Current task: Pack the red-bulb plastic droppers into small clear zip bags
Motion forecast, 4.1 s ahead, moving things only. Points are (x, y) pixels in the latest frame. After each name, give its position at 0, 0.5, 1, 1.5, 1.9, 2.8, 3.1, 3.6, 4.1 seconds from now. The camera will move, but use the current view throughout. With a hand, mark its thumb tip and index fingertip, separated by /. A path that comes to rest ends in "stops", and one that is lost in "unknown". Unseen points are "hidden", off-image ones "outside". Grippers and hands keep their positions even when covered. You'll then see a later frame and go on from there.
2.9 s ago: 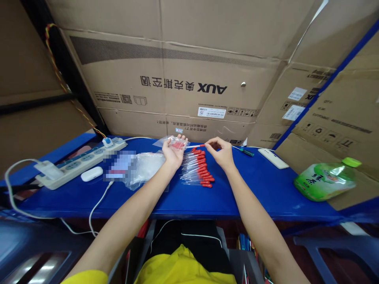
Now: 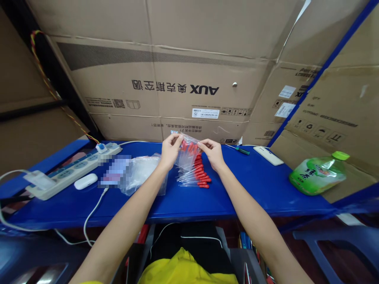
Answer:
small clear zip bag: (187, 151) (190, 154) (190, 163) (189, 164) (188, 163) (186, 163) (185, 163) (184, 162) (185, 166)
left hand: (184, 136)/(184, 138) (188, 139)/(187, 140) (196, 143)/(193, 147) (197, 145)/(193, 150) (197, 145)/(194, 149) (197, 147)/(194, 151) (199, 149)/(196, 152) (193, 146)/(192, 150) (196, 152)/(196, 153)
right hand: (197, 143)/(198, 145) (200, 142)/(202, 144) (195, 147)/(196, 148) (193, 149)/(195, 151) (193, 150)/(197, 153) (193, 149)/(196, 153) (194, 151)/(197, 154) (195, 149)/(201, 155) (194, 152)/(202, 159)

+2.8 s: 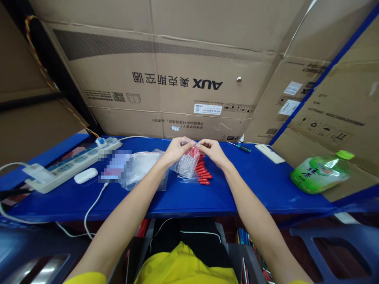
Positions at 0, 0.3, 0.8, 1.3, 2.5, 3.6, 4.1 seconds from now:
small clear zip bag: (187, 159) (186, 159) (185, 158) (186, 162) (192, 153) (217, 157) (224, 157)
left hand: (199, 143)/(196, 147) (200, 146)/(197, 148) (195, 142)/(193, 146) (198, 148)/(197, 150) (189, 133)/(192, 138) unknown
right hand: (195, 146)/(197, 149) (195, 147)/(198, 150) (197, 145)/(202, 152) (196, 148)/(204, 155) (200, 142)/(202, 143) (220, 143)/(220, 138) (199, 143)/(196, 139)

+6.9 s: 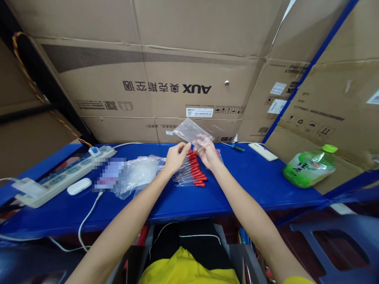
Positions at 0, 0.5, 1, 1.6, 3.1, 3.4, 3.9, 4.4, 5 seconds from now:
small clear zip bag: (193, 133) (173, 145) (173, 146) (175, 146) (161, 148) (162, 147) (170, 148) (170, 148) (165, 147)
red-bulb plastic dropper: hidden hidden hidden hidden (190, 148) (181, 147) (173, 151) (171, 151) (165, 149)
left hand: (191, 144)/(190, 151) (174, 136)/(176, 135) (179, 137)/(182, 137) (183, 140)/(183, 141) (158, 138)/(160, 141) (160, 138)/(162, 140) (174, 142)/(177, 141) (172, 141)/(174, 140) (164, 141)/(165, 141)
right hand: (196, 141)/(199, 136) (184, 150)/(191, 136) (183, 151)/(183, 151) (185, 152)/(182, 150) (197, 147)/(199, 147) (189, 150)/(191, 150) (183, 156)/(179, 154) (184, 155)/(179, 154) (194, 153)/(194, 152)

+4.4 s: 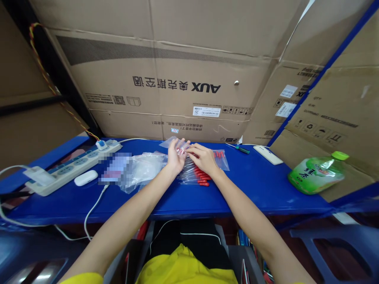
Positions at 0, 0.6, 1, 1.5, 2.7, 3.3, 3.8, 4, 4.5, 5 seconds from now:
small clear zip bag: (175, 146) (170, 144) (167, 144) (168, 144) (172, 144) (171, 144) (167, 143) (161, 142) (173, 145) (176, 145)
red-bulb plastic dropper: (176, 148) (170, 146) (167, 145) (168, 146) hidden hidden hidden hidden hidden hidden
red-bulb plastic dropper: hidden (193, 153) (194, 143) (186, 144) hidden hidden hidden hidden hidden hidden
red-bulb plastic dropper: hidden hidden hidden hidden hidden (189, 153) (192, 145) (192, 144) (177, 151) (178, 148)
left hand: (178, 139)/(180, 138) (170, 138)/(171, 138) (167, 138)/(168, 137) (167, 138)/(169, 138) (172, 138)/(176, 136) (170, 139)/(173, 137) (164, 138)/(167, 135) (157, 137)/(161, 134) (171, 139)/(175, 136) (179, 141)/(181, 138)
right hand: (189, 153)/(185, 152) (199, 152)/(199, 151) (203, 145)/(202, 145) (193, 149)/(194, 147) (197, 147)/(192, 144) (196, 149)/(194, 150) (200, 144)/(198, 145) (202, 142)/(200, 144) (184, 155)/(184, 153) (186, 153)/(184, 153)

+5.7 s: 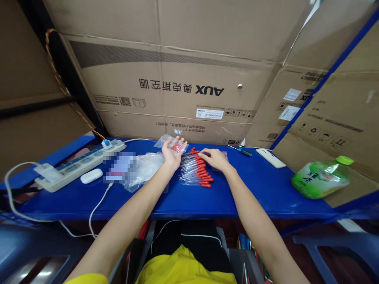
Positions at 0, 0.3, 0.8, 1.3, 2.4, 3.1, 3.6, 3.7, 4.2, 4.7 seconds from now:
small clear zip bag: (172, 144) (171, 144) (167, 143) (178, 147) (180, 145) (185, 144) (173, 145) (173, 145) (169, 144) (169, 144)
red-bulb plastic dropper: (192, 155) (192, 156) (192, 148) (182, 152) (181, 148) hidden hidden hidden hidden hidden
left hand: (172, 140)/(173, 138) (172, 140)/(173, 137) (165, 139)/(167, 137) (178, 141)/(181, 139) (181, 141)/(186, 133) (186, 141)/(193, 135) (173, 140)/(175, 136) (172, 140)/(174, 135) (168, 139)/(171, 134) (167, 139)/(169, 136)
right hand: (200, 154)/(199, 156) (199, 156)/(198, 157) (202, 146)/(201, 147) (188, 157)/(187, 155) (191, 153)/(196, 154) (197, 149)/(196, 145) (196, 159)/(199, 159) (198, 158)/(200, 157) (200, 160)/(200, 161) (201, 159)/(200, 159)

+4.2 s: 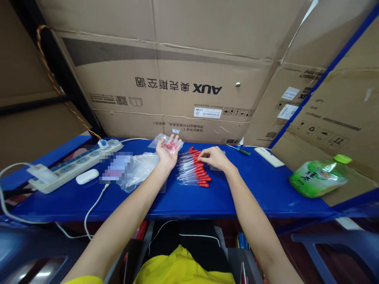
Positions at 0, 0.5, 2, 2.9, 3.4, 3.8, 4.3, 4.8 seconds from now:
small clear zip bag: (167, 144) (166, 144) (185, 146) (192, 145) (197, 161) (191, 159) stops
red-bulb plastic dropper: (191, 161) (191, 160) (187, 148) hidden hidden hidden hidden hidden
left hand: (165, 139)/(168, 134) (164, 139)/(166, 135) (188, 144)/(195, 136) (187, 139)/(177, 134) (199, 145)/(197, 146) (195, 141)/(193, 144) stops
right hand: (198, 160)/(198, 161) (199, 158)/(198, 159) (195, 150)/(201, 150) (203, 140)/(205, 145) (198, 148)/(200, 152) (200, 146)/(198, 149) (198, 146)/(199, 149) (197, 148)/(198, 150)

